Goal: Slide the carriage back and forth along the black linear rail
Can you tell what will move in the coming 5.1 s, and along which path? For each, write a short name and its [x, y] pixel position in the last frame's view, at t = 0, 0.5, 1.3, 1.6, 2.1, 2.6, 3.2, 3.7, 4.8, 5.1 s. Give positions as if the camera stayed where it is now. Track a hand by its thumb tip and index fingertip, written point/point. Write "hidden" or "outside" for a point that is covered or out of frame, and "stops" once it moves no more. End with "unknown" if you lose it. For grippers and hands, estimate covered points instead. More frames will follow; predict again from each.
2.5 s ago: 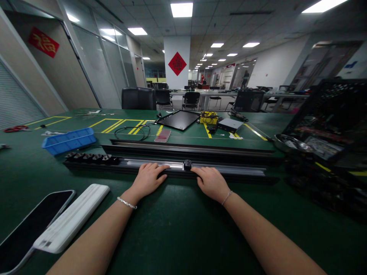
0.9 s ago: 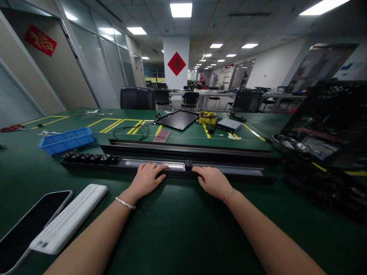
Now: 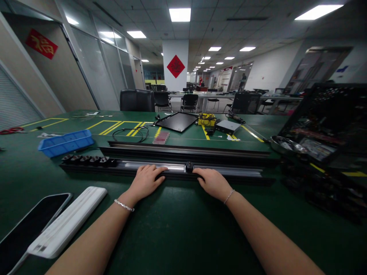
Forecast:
right hand: [199, 179]/[192, 173] [200, 178]/[193, 173] [202, 179]/[194, 172] [203, 178]/[195, 172] [203, 178]/[196, 173] [203, 178]/[197, 173] [205, 179]/[198, 172] stops

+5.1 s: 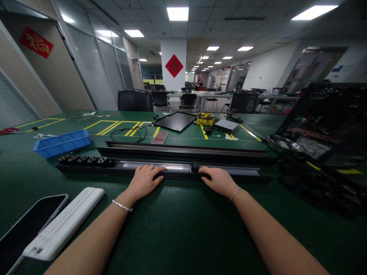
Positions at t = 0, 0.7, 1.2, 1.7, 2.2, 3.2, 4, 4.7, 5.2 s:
right hand: [204, 178]/[198, 172] [208, 178]/[199, 171] [208, 178]/[200, 172] [208, 178]/[201, 173] [207, 178]/[202, 173] [210, 179]/[202, 172] stops

